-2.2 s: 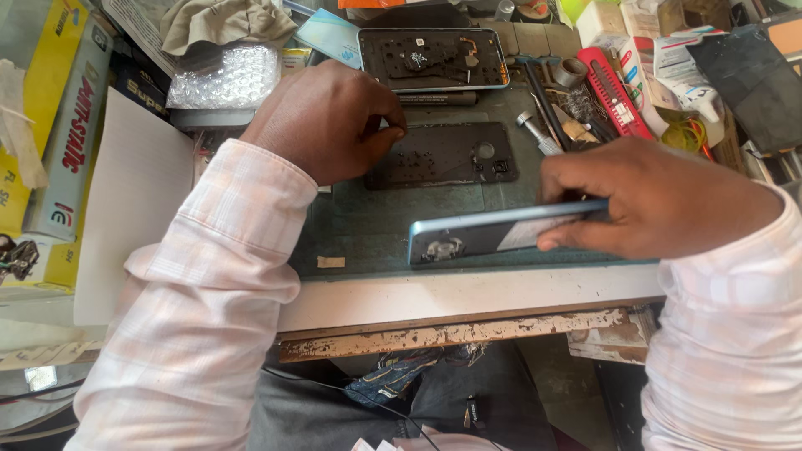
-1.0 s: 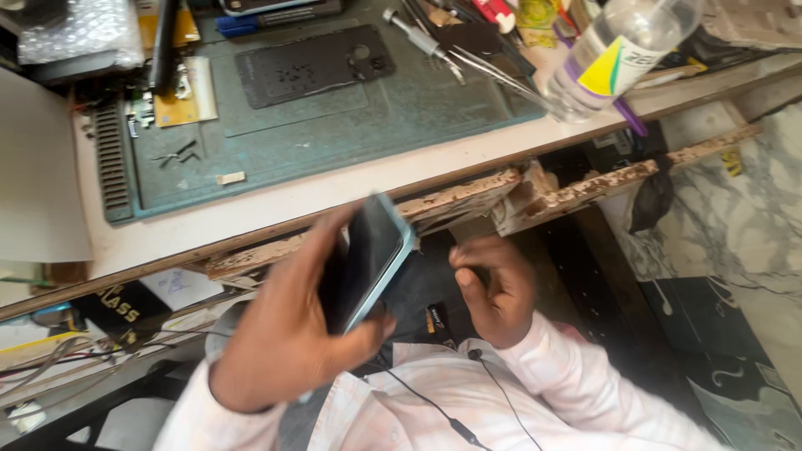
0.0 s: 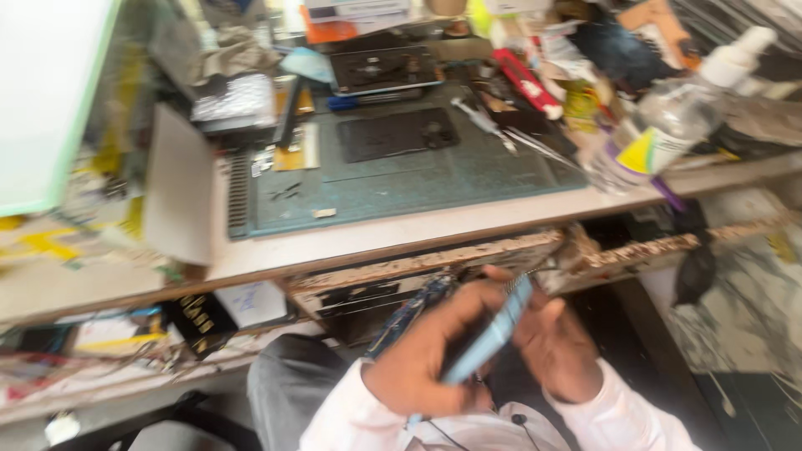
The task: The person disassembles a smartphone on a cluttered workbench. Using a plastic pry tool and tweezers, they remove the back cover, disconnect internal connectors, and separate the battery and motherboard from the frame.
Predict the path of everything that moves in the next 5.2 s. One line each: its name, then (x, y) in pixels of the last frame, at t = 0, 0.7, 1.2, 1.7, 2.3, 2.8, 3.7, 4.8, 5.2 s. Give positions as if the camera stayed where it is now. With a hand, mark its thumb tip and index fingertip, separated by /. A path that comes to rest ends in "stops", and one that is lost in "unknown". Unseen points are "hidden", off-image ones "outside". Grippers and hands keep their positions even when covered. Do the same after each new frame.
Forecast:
light blue smartphone: (486, 341) (331, 227) (363, 217) (341, 164) (356, 169) (369, 171) stops
SIM ejector pin on a chain: hidden hidden (482, 288) (451, 204) (438, 204) (437, 209) (430, 199) (421, 212) (417, 217)
left hand: (486, 409)/(510, 314) (348, 220)/(362, 175) (375, 183)/(388, 162) (303, 122)/(347, 110) (332, 129)/(351, 120) (358, 131)/(357, 127) (362, 131)/(359, 125) stops

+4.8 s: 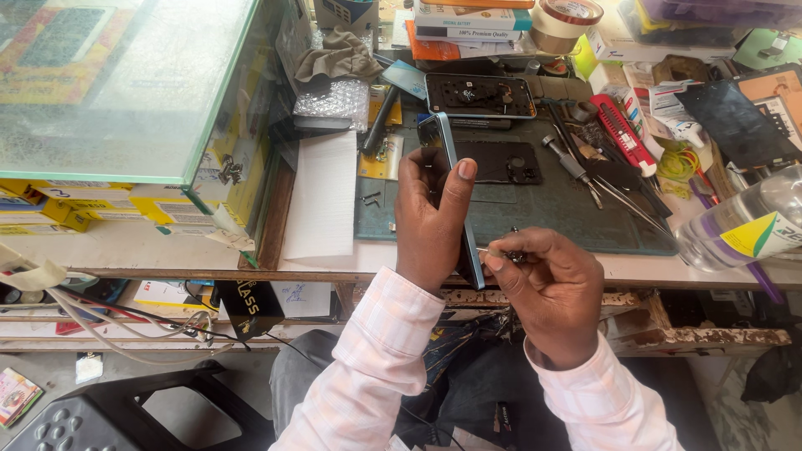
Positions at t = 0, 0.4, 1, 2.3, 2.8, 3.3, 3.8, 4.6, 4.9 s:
light blue smartphone: (454, 200) (454, 199) (452, 195) (453, 190) (459, 173) (467, 175) stops
SIM ejector pin on a chain: (505, 254) (502, 259) (484, 259) hidden hidden hidden hidden hidden hidden
left hand: (467, 165)/(449, 157) (471, 166)/(448, 157) (477, 167)/(446, 156) (474, 165)/(440, 156) (502, 170)/(414, 133) (523, 185)/(404, 118) (519, 181)/(401, 117) (524, 183)/(413, 115) (522, 183)/(412, 116)
right hand: (492, 263)/(497, 249) (491, 271)/(495, 255) (486, 262)/(493, 252) (684, 399)/(688, 376) (500, 247)/(503, 219) (522, 235)/(523, 223) (523, 225)/(522, 220) (532, 224)/(526, 223) (538, 223)/(532, 220)

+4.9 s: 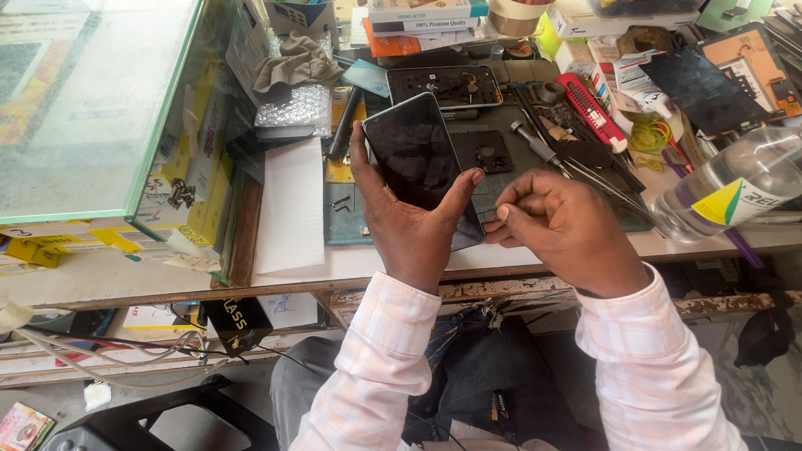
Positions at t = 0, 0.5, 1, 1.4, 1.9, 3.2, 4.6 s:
light blue smartphone: (422, 172) (419, 174) (404, 183) (408, 182) (413, 184) (352, 225) (429, 171)
flat black pry tool: (583, 153) (583, 153) (583, 153) (583, 153) hidden (457, 182) (515, 207)
small SIM tray: (493, 223) (518, 195) (481, 135) hidden hidden hidden hidden
left hand: (481, 176)/(361, 119) (472, 174)/(350, 122) (427, 177)/(344, 132) (429, 180)/(350, 130) (438, 178)/(355, 126) (356, 216)/(313, 162) (429, 141)/(363, 113)
right hand: (506, 212)/(501, 209) (527, 185)/(518, 180) (485, 132)/(481, 127) (608, 106)/(608, 97) (589, 152)/(576, 127) (461, 186)/(455, 174) (481, 212)/(484, 184)

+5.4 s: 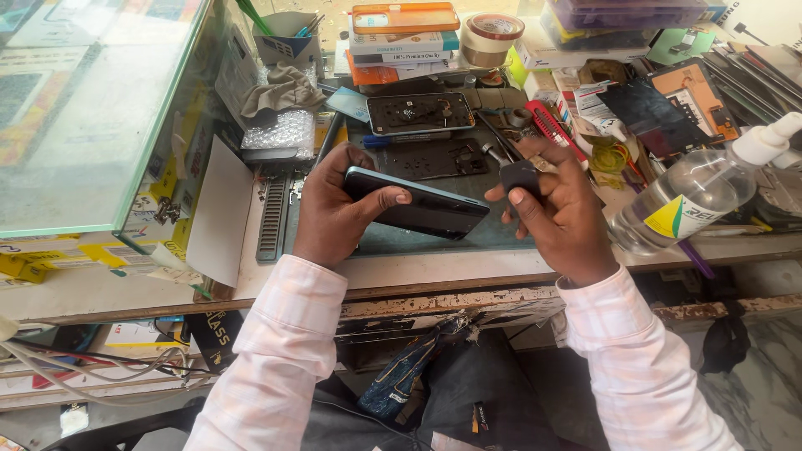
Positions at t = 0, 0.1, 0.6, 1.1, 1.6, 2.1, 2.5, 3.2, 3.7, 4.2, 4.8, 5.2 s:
light blue smartphone: (416, 204) (420, 203) (429, 195) (439, 187) (437, 185) (437, 184) (439, 183) (450, 184) (452, 182) (464, 192) (484, 195) (511, 184)
flat black pry tool: (520, 179) (519, 188) (525, 213) (525, 215) (523, 213) (521, 214) (517, 212) (507, 210) (523, 213) (517, 214) (535, 189) (572, 184)
left hand: (408, 196)/(378, 179) (411, 198)/(381, 177) (425, 196)/(393, 166) (445, 189)/(415, 159) (441, 184)/(416, 162) (441, 184)/(414, 161) (447, 183)/(420, 156) (464, 186)/(430, 156) (465, 191)/(434, 159) (476, 202)/(446, 163) (496, 199)/(487, 153) (530, 188)/(510, 158)
right hand: (514, 195)/(518, 158) (512, 195)/(507, 179) (500, 216)/(500, 198) (502, 217)/(503, 202) (503, 215)/(504, 201) (503, 214)/(502, 201) (498, 213)/(500, 198) (493, 207)/(493, 192) (497, 210)/(503, 191) (494, 195)/(497, 181) (505, 171)/(515, 159) (545, 163)/(554, 153)

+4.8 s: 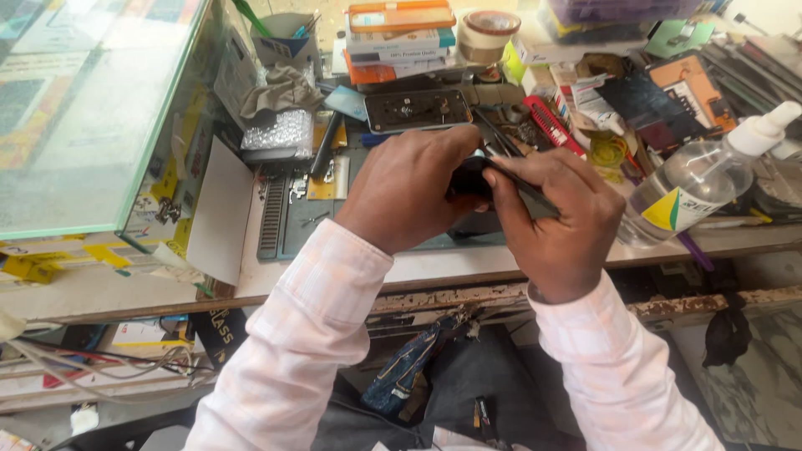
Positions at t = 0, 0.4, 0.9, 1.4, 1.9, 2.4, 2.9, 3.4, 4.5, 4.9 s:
light blue smartphone: (474, 194) (501, 182) (528, 181) (498, 171) (483, 206) (491, 207) stops
flat black pry tool: (523, 188) (560, 182) (585, 166) (591, 166) (535, 224) (540, 215) (539, 211) (542, 209) (538, 203) (550, 208)
left hand: (486, 198)/(475, 152) (520, 185)/(499, 156) (538, 194)/(524, 168) (496, 187)/(484, 135) (487, 215)/(485, 183) (490, 221)/(484, 192) stops
right hand: (493, 170)/(502, 157) (533, 160)/(542, 150) (571, 155)/(561, 137) (550, 163)/(555, 147) (516, 215)/(522, 204) (521, 202)/(527, 191) (521, 199)/(527, 187) (523, 197)/(528, 182) (525, 191)/(524, 180) (523, 201)/(530, 180)

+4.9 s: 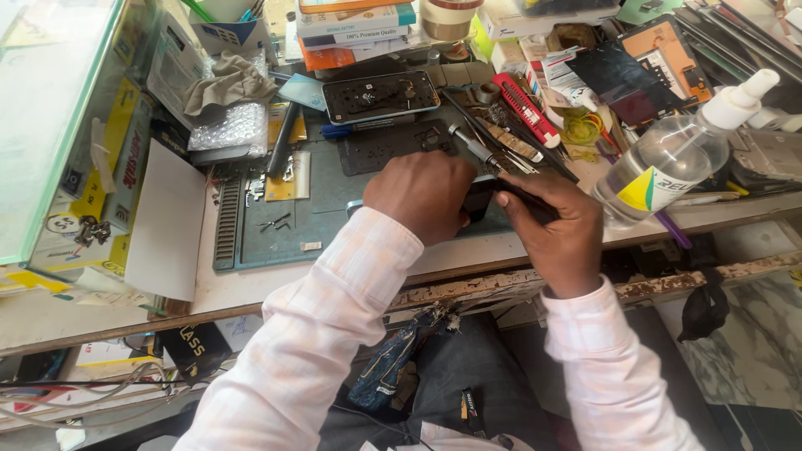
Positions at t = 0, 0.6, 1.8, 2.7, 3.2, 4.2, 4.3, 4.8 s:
light blue smartphone: (472, 202) (475, 206) (429, 218) (389, 223) (383, 228) (361, 231) (361, 225) (396, 187)
flat black pry tool: (529, 200) (523, 198) (469, 223) (431, 234) (392, 241) (369, 249) (367, 246) (435, 178)
left hand: (464, 216)/(458, 191) (456, 207)/(460, 193) (426, 225)/(437, 194) (410, 234)/(411, 208) (401, 234)/(405, 208) (393, 242)/(396, 218) (391, 242)/(389, 196) (392, 197)/(372, 160)
right hand: (500, 195)/(506, 172) (503, 188)/(502, 178) (472, 215)/(442, 197) (437, 227)/(404, 211) (415, 235)/(371, 221) (394, 242)/(349, 227) (394, 240)/(350, 225) (400, 169)/(404, 154)

